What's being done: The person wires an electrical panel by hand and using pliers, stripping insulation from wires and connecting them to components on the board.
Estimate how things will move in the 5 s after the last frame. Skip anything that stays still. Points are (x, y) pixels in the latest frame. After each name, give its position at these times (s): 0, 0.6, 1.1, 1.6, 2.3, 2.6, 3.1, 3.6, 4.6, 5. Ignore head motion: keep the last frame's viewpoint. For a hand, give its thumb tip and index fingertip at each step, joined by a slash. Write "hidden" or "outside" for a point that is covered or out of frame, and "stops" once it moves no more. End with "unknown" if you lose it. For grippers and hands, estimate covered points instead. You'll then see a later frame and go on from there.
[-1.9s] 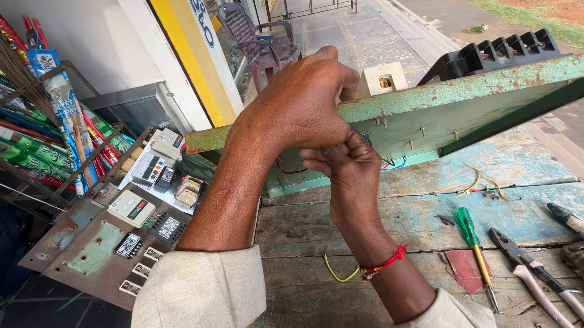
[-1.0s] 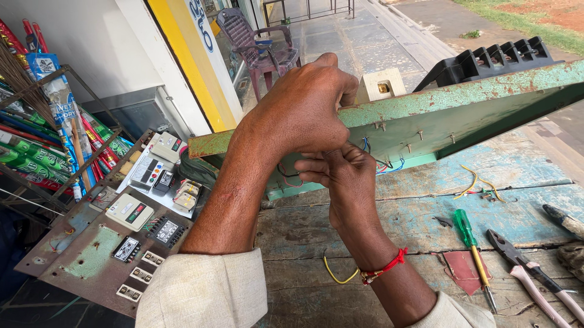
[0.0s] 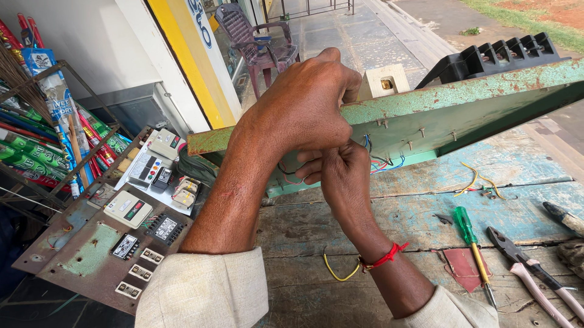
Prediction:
left hand: (331, 131)/(340, 106) (334, 128)/(341, 108) (333, 128)/(337, 109) (333, 122)/(340, 108) (336, 129)/(340, 107) (326, 125)/(336, 98) (313, 120)/(318, 84) (315, 120)/(319, 89) (311, 128)/(316, 109) (314, 126)/(320, 76)
right hand: (323, 134)/(306, 148) (335, 129)/(315, 149) (308, 162)/(333, 150) (297, 171)/(321, 164) (320, 141)/(327, 156) (321, 137)/(318, 154) (315, 137)/(312, 151) (331, 127)/(319, 141) (331, 123)/(327, 137) (321, 136)/(317, 138)

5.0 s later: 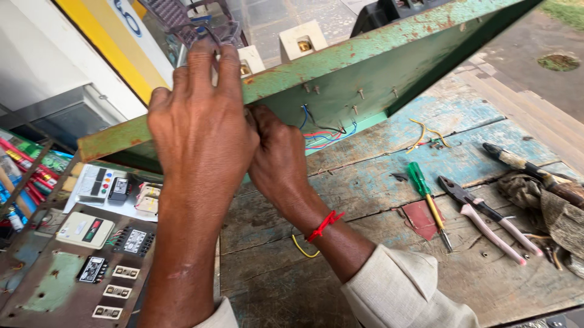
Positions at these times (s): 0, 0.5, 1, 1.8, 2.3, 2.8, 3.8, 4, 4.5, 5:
green metal electrical panel: (306, 111) (313, 102) (353, 89) (354, 96) (354, 97) (354, 97) (348, 97) (319, 104) (316, 105) (333, 103)
pink-handled pliers: (477, 209) (477, 209) (477, 209) (477, 209) (477, 209) (477, 209) (477, 209) (477, 209) (460, 199) (461, 150)
left hand: (231, 107)/(220, 48) (246, 103)/(239, 98) (283, 92)/(270, 48) (293, 91)/(291, 38) (281, 87)/(296, 31) (290, 92)/(299, 31) (285, 90)/(289, 34) (282, 80)/(276, 46) (275, 69)/(271, 35) (280, 87)/(301, 22)
right hand: (242, 116)/(242, 119) (247, 130)/(261, 123) (290, 124)/(301, 108) (296, 116)/(302, 98) (285, 120)/(306, 106) (300, 111)/(311, 109) (302, 114)/(311, 121) (330, 143)/(340, 140) (463, 220)/(475, 203) (489, 130)/(472, 129)

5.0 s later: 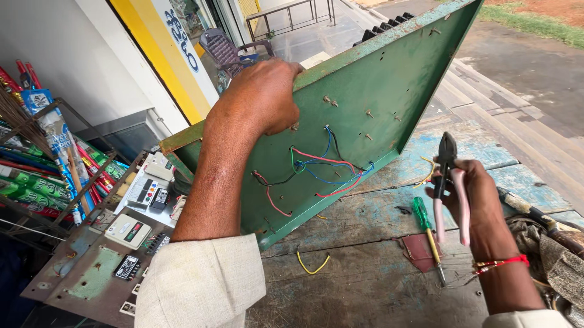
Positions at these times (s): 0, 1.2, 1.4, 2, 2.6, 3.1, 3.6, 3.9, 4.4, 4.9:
pink-handled pliers: (449, 180) (324, 169) (323, 169) (323, 164) (332, 174) (324, 166) (330, 177) (322, 167) (315, 186) (319, 164)
left hand: (279, 113)/(297, 75) (279, 105)/(292, 82) (282, 102)/(290, 80) (293, 100)/(296, 89) (298, 98)/(301, 90) (299, 102)/(300, 90) (295, 101)/(299, 90) (298, 101)/(301, 90) (297, 102)/(299, 94) (299, 97)/(299, 88)
right hand: (461, 161)/(450, 160) (341, 204)/(347, 150) (341, 191)/(349, 151) (344, 188)/(357, 161) (340, 210)/(338, 185) (343, 191)/(357, 163) (341, 214)/(336, 177) (339, 191)/(353, 163) (329, 204)/(310, 189) (338, 193)/(348, 155)

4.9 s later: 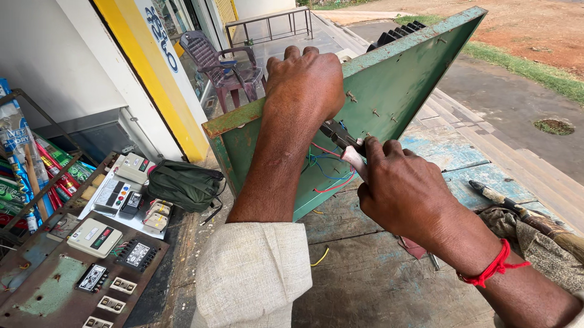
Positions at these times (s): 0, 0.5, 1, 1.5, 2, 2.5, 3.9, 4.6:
pink-handled pliers: (353, 150) (364, 140) (358, 164) (357, 151) (363, 154) (367, 156) (362, 154) (365, 142)
right hand: (365, 180)/(372, 145) (373, 156)/(386, 119) (369, 187)/(344, 178) (365, 176)/(377, 147) (370, 187)/(363, 168) (366, 184)/(375, 174) (372, 179)/(382, 161) (376, 161)/(393, 139)

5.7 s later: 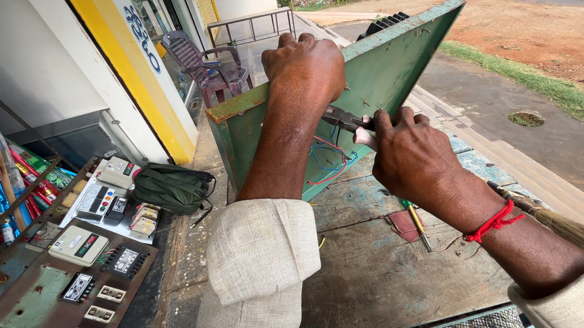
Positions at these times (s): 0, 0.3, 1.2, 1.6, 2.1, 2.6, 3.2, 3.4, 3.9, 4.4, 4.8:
pink-handled pliers: (365, 129) (363, 123) (359, 138) (355, 153) (357, 141) (355, 138) (354, 141) (355, 140) (357, 154) (353, 140) (354, 139)
right hand: (377, 150)/(384, 122) (374, 146)/(391, 115) (371, 156)/(379, 149) (362, 159)/(340, 166) (356, 166)/(369, 151) (359, 162)/(375, 138) (359, 160)/(378, 142) (366, 160)/(383, 146) (365, 158)/(337, 172) (357, 163)/(374, 148) (362, 162)/(381, 143)

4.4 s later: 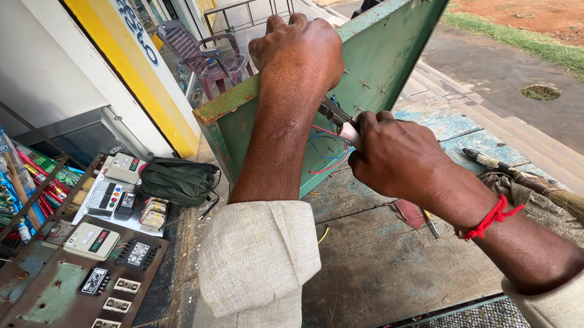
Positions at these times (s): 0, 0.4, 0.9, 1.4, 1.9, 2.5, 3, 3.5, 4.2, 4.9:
green metal electrical panel: (338, 93) (337, 92) (338, 93) (337, 94) (339, 95) (345, 97) (343, 99) (348, 103) (349, 101) (332, 100)
pink-handled pliers: (350, 128) (352, 126) (352, 130) (355, 135) (360, 129) (361, 130) (361, 129) (361, 134) (362, 148) (356, 161)
left hand: (321, 60)/(312, 40) (323, 59)/(313, 38) (324, 60)/(317, 39) (323, 61)/(314, 38) (327, 60)/(316, 40) (330, 62)/(320, 40) (331, 55)/(328, 47) (334, 63)/(329, 38) (337, 67)/(325, 38) (294, 69)/(302, 17)
right hand: (356, 151)/(373, 134) (361, 151)/(380, 129) (362, 148)/(376, 132) (362, 152)/(374, 140) (358, 157)/(367, 165) (354, 154)/(369, 163) (354, 152)/(367, 160) (355, 159)/(362, 163) (361, 148)/(336, 163) (350, 189)/(337, 178)

